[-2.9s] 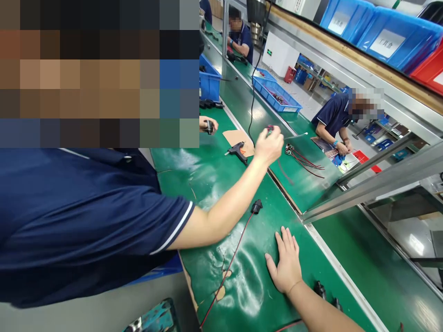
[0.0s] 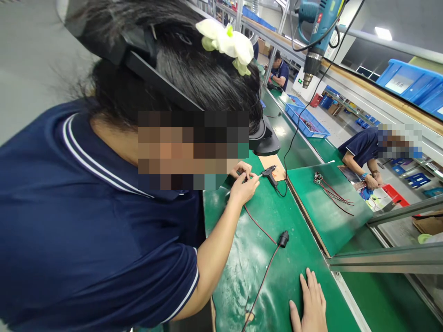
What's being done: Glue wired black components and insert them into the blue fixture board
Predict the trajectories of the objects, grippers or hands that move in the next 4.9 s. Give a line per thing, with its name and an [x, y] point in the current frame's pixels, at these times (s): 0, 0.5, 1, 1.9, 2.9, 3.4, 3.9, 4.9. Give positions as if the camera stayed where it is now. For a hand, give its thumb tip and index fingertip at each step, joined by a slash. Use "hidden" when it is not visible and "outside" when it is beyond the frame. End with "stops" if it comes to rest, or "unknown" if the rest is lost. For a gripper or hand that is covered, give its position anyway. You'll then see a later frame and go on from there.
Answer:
left hand: [250, 170]/[255, 171] [242, 173]/[249, 172] [260, 183]/[266, 185] [239, 178]/[245, 177] [240, 177]/[245, 174] [266, 188]/[265, 181] [275, 169]/[277, 167] [255, 183]/[262, 182]

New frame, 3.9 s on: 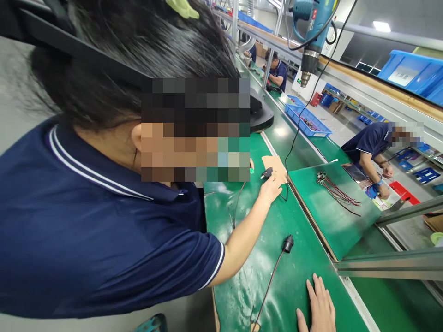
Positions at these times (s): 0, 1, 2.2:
left hand: [277, 169]/[279, 168] [256, 184]/[264, 183] unknown

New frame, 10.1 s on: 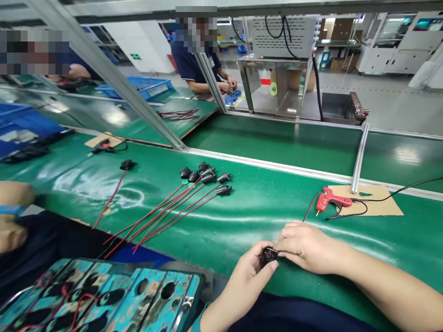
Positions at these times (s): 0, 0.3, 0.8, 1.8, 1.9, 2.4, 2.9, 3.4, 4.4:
black socket with red wire and green circuit board: [269, 256] [268, 269] [263, 278] [277, 277] [278, 279] [275, 277] [272, 212] [289, 225] [294, 232]
red hot glue gun: [331, 198] [331, 198] [331, 198] [331, 198] [331, 198] [331, 198] [327, 198] [351, 212] [332, 232]
left hand: [278, 263]/[280, 251] [275, 274]/[281, 258] [269, 281]/[282, 268] [270, 282]/[284, 272] [272, 279]/[287, 283] [274, 257]/[285, 275] [265, 200]/[272, 206] [287, 211]/[295, 220] [293, 214]/[307, 226]
right hand: [278, 254]/[274, 257] [275, 272]/[276, 277] [278, 280]/[277, 281] [283, 281]/[291, 289] [284, 278]/[288, 288] [289, 259]/[284, 242] [327, 198]/[333, 199] [350, 222]/[344, 226] [336, 240]/[328, 237]

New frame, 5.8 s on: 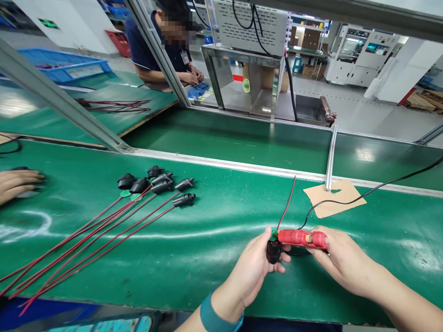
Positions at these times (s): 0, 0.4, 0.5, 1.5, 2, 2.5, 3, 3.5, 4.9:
black socket with red wire and green circuit board: [274, 250] [274, 249] [273, 250] [268, 248] [269, 248] [266, 246] [264, 249] [261, 257] [256, 274]
red hot glue gun: [305, 239] [305, 239] [304, 240] [299, 242] [294, 245] [312, 229] [326, 221] [336, 228] [336, 228]
left hand: [274, 226]/[288, 238] [274, 226]/[288, 238] [274, 226]/[288, 239] [268, 224]/[281, 229] [270, 225]/[282, 229] [266, 224]/[277, 226] [264, 226]/[274, 227] [264, 233]/[275, 236] [258, 257]/[270, 270]
right hand: [311, 245]/[307, 250] [312, 246]/[313, 253] [312, 246]/[312, 253] [310, 249]/[301, 247] [303, 251]/[296, 249] [323, 234]/[314, 227] [335, 227]/[326, 214] [315, 240]/[311, 215] [299, 247]/[290, 223]

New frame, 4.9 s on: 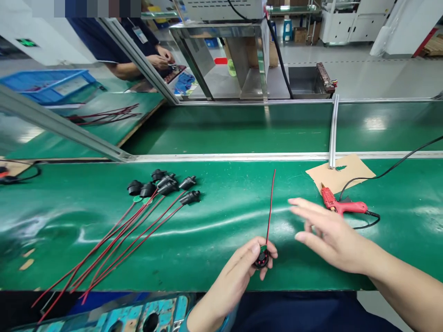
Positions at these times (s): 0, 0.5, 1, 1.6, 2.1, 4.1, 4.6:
black socket with red wire and green circuit board: [262, 258] [266, 278] [265, 274] [265, 275] [265, 270] [242, 257] [237, 254]
left hand: [262, 243]/[276, 253] [270, 273]/[277, 287] [272, 277]/[279, 270] [272, 282]/[274, 263] [269, 271]/[274, 261] [249, 251]/[245, 249] [240, 250]/[246, 242]
right hand: [302, 229]/[291, 207] [280, 277]/[283, 286] [281, 272]/[283, 284] [283, 274]/[281, 291] [281, 271]/[286, 287] unknown

